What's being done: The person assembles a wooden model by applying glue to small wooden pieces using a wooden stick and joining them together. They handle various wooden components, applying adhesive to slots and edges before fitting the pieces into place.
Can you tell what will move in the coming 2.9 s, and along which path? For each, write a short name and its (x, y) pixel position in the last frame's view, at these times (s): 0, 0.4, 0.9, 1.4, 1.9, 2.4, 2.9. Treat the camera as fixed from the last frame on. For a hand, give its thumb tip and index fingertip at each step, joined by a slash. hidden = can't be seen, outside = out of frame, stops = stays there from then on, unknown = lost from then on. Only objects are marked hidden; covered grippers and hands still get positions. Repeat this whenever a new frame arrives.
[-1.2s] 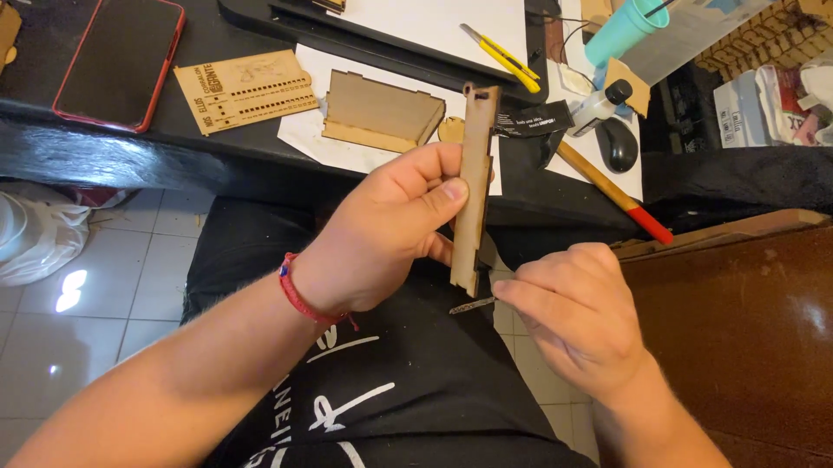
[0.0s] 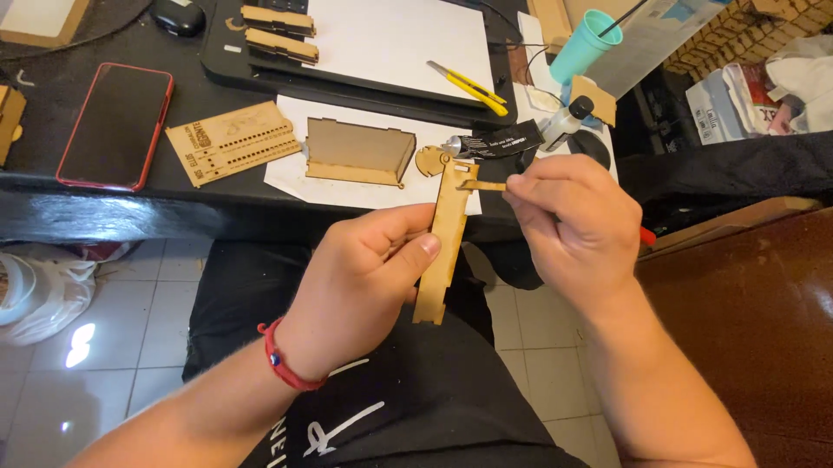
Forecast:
long narrow wooden assembly: (444, 242) (436, 243) (363, 221) (424, 240) (413, 242) stops
thin wooden glue stick: (495, 186) (491, 170) (505, 175) (456, 166) stops
left hand: (432, 239)/(461, 242) (426, 240)/(453, 235) (354, 219)/(371, 197) (418, 232)/(427, 222) (403, 239)/(416, 231) (396, 240)/(409, 232) (405, 235)/(425, 226)
right hand: (509, 186)/(513, 188) (510, 168)/(514, 175) (521, 188)/(514, 176) (472, 185)/(463, 182) (459, 183)/(453, 177) (459, 185)/(455, 179) (464, 187)/(463, 195)

